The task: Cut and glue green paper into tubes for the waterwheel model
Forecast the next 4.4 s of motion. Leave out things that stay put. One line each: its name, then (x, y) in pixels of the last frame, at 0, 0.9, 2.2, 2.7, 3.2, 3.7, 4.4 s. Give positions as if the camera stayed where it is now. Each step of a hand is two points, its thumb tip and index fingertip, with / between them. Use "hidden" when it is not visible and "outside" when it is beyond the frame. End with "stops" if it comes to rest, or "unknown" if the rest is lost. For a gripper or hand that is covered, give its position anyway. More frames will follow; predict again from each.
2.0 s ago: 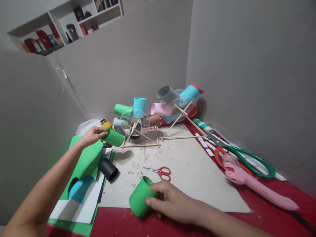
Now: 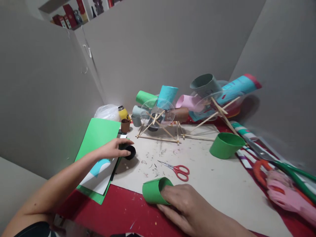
long green paper tube: (157, 190) (155, 186) (158, 185) (159, 185) (190, 155) (187, 153) (178, 151)
black paper cup: (128, 151) (198, 139) (205, 143) stops
left hand: (129, 153)/(135, 145) (201, 125)/(201, 129) unknown
right hand: (159, 204)/(164, 211) (158, 206)/(164, 202) (162, 199)/(165, 205) (162, 199)/(167, 205) (187, 164)/(189, 173) (185, 161)/(191, 167) (177, 160)/(174, 161)

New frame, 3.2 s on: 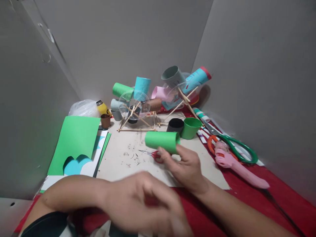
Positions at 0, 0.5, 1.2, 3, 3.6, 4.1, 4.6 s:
long green paper tube: (162, 141) (160, 140) (154, 139) (142, 152) (146, 155) (145, 155) (143, 155)
left hand: (169, 196)/(170, 212) (147, 160)/(147, 157) (140, 163)/(142, 162) (144, 166)/(143, 165) (141, 167)/(140, 167) (108, 157)/(112, 148) (80, 154)/(87, 146)
right hand: (160, 149)/(162, 157) (158, 147)/(164, 151) (153, 147)/(152, 148) (147, 162)/(141, 156) (148, 172)/(147, 168) (148, 167)/(148, 170) (147, 166)/(146, 171)

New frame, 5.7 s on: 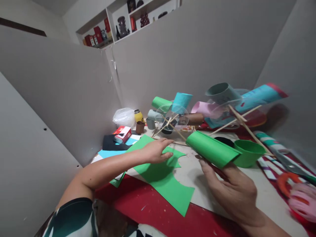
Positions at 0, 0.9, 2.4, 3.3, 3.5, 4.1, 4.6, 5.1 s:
long green paper tube: (212, 149) (201, 149) (172, 145) (185, 157) (186, 162) (180, 164) (187, 153) (192, 149)
small red scissors: (215, 169) hidden (200, 162) hidden hidden (223, 170) stops
left hand: (172, 155)/(175, 141) (158, 151)/(154, 140) (170, 145)/(170, 139) (175, 156)/(179, 144) (186, 177)/(181, 143) (187, 175)/(190, 160) (176, 148)/(175, 142) (177, 162)/(177, 145)
right hand: (202, 162)/(200, 156) (197, 160)/(193, 154) (196, 157)/(192, 150) (194, 157)/(193, 151) (190, 158)/(187, 153) (189, 164)/(187, 158) (196, 156)/(200, 166) (206, 149)/(217, 164)

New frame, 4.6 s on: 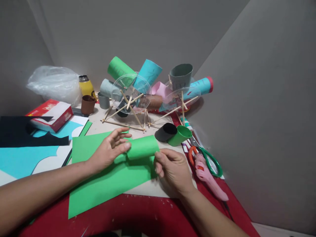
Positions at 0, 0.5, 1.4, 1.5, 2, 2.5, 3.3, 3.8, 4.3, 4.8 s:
long green paper tube: (142, 147) (148, 141) (136, 152) (136, 149) (138, 149) (139, 150) (132, 146) (130, 146) (130, 146) (133, 147)
pink hot glue gun: (206, 175) (206, 175) (206, 175) (206, 175) (206, 175) (206, 175) (201, 166) (204, 170) (263, 194) (168, 161)
left hand: (132, 144)/(130, 132) (132, 164)/(135, 144) (135, 163)/(141, 164) (135, 162)/(141, 162) (138, 162)/(142, 166) (140, 162)/(135, 170) (134, 146)/(130, 152) (133, 147)/(128, 149) (130, 142)/(126, 146) (132, 145)/(130, 149)
right hand: (153, 153)/(154, 161) (163, 144)/(167, 156) (152, 149)/(154, 159) (153, 149)/(154, 160) (155, 147)/(156, 164) (155, 150)/(155, 163) (206, 171)/(204, 163) (207, 180)/(206, 170) (239, 190)/(224, 191) (149, 164)/(147, 154)

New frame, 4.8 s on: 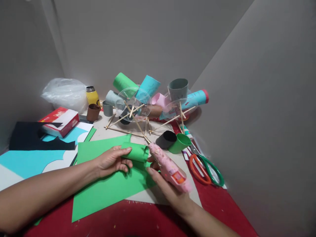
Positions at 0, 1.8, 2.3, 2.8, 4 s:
long green paper tube: (135, 153) (144, 161) (144, 158) (132, 150) (130, 151)
pink hot glue gun: (169, 167) (169, 186) (170, 180) (170, 175) (164, 173)
left hand: (134, 150)/(133, 155) (132, 144)/(130, 141) (137, 152)/(133, 152) (133, 149)/(131, 150) (131, 146)/(133, 150)
right hand: (150, 169)/(148, 159) (163, 180)/(152, 180) unknown

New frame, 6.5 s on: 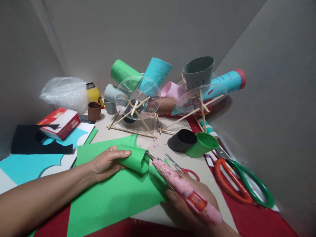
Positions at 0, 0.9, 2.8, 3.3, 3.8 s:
left hand: (134, 154)/(136, 157) (134, 154)/(136, 158) (131, 152)/(133, 152) (130, 150)/(132, 150) (128, 148)/(132, 148)

